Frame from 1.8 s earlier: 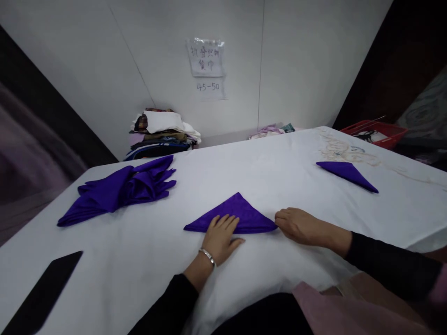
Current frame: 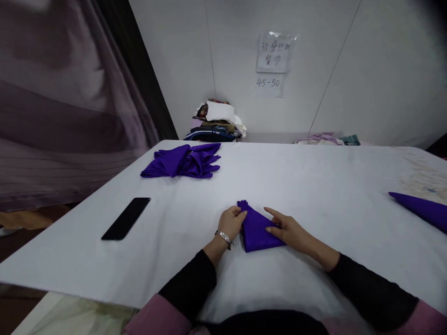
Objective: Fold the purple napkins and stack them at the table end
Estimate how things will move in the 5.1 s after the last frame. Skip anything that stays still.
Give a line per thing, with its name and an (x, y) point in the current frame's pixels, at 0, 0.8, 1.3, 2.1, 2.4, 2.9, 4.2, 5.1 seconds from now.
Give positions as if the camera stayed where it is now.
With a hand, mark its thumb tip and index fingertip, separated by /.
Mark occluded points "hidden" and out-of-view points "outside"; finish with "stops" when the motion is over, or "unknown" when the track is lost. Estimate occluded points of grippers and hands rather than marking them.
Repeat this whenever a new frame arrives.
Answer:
purple napkin: (259, 232) (260, 231) (259, 231) (258, 232) (258, 232) (258, 233) (256, 231) (264, 210)
left hand: (247, 211)/(245, 214) (246, 211)/(243, 213) (243, 207)/(242, 215) (240, 208)/(240, 213) (240, 210)/(237, 209) (240, 210)/(239, 214) (239, 209)/(237, 208) (238, 216)/(244, 215)
right hand: (268, 228)/(264, 208) (251, 213)/(248, 192) (245, 207)/(240, 194) (244, 207)/(236, 194) (245, 207)/(236, 193) (247, 205)/(239, 190) (269, 228)/(261, 204) unknown

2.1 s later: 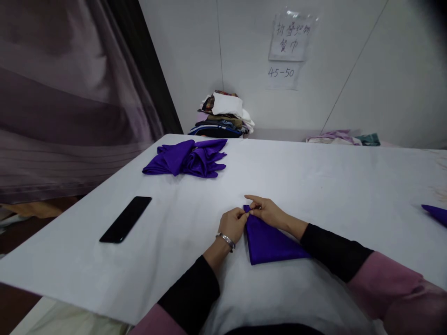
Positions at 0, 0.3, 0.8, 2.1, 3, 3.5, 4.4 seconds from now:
purple napkin: (267, 243) (267, 242) (267, 243) (265, 242) (274, 218) (272, 215) (274, 214)
left hand: (247, 214)/(247, 220) (247, 216)/(244, 214) (247, 216)/(246, 220) (246, 215)/(244, 213) (245, 223)/(252, 222) (235, 224)/(241, 210) (242, 221)/(249, 208)
right hand: (252, 213)/(243, 198) (253, 213)/(243, 196) (255, 211)/(247, 194) (280, 240)/(271, 211) unknown

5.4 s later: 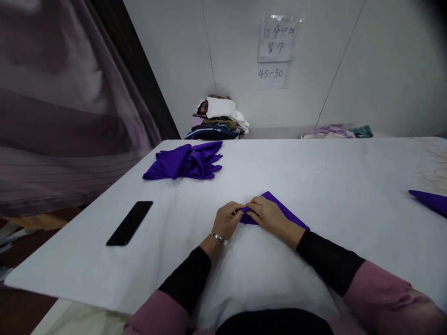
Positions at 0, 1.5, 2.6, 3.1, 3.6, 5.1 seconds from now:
left hand: (241, 211)/(246, 209) (241, 218)/(244, 220) (265, 228)/(276, 213) (275, 224)/(270, 204) (263, 227)/(263, 207) (239, 225)/(243, 217)
right hand: (248, 213)/(246, 211) (265, 220)/(261, 219) (284, 229)/(275, 230) (289, 228)/(278, 229) (261, 221)/(258, 201) (260, 227)/(259, 203)

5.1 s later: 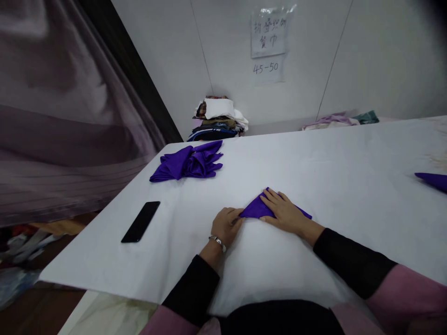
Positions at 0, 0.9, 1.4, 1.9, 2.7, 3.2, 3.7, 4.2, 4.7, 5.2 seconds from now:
left hand: (241, 218)/(244, 211) (237, 213)/(244, 203) (275, 210)/(263, 191) (280, 216)/(265, 192) (279, 216)/(265, 193) (255, 217)/(251, 198) (242, 217)/(244, 207) (242, 217)/(242, 211) (241, 216)/(242, 216) (241, 216)/(245, 213)
right hand: (261, 219)/(259, 197) (261, 219)/(259, 197) (270, 219)/(269, 195) (322, 222)/(314, 206) (293, 210)/(283, 195) (263, 211)/(264, 194) (264, 212)/(261, 196) (246, 212)/(240, 206) (245, 211)/(244, 213) (244, 210)/(245, 215)

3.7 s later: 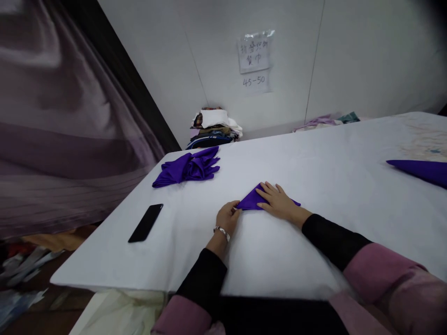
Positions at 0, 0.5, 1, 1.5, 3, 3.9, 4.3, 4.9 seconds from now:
right hand: (258, 204)/(255, 191) (242, 205)/(237, 201) (241, 205)/(240, 207) (240, 203)/(241, 208) (247, 213)/(245, 209) stops

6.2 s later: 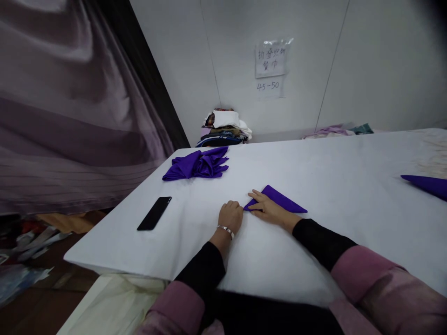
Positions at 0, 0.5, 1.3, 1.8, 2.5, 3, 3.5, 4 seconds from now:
left hand: (242, 210)/(244, 214) (261, 205)/(262, 193) (271, 212)/(259, 195) stops
right hand: (253, 212)/(246, 210) (251, 211)/(246, 211) (277, 211)/(275, 193) (268, 209)/(266, 188) (297, 218)/(293, 198) (269, 193)/(270, 183) (265, 196)/(264, 184) (260, 210)/(253, 200)

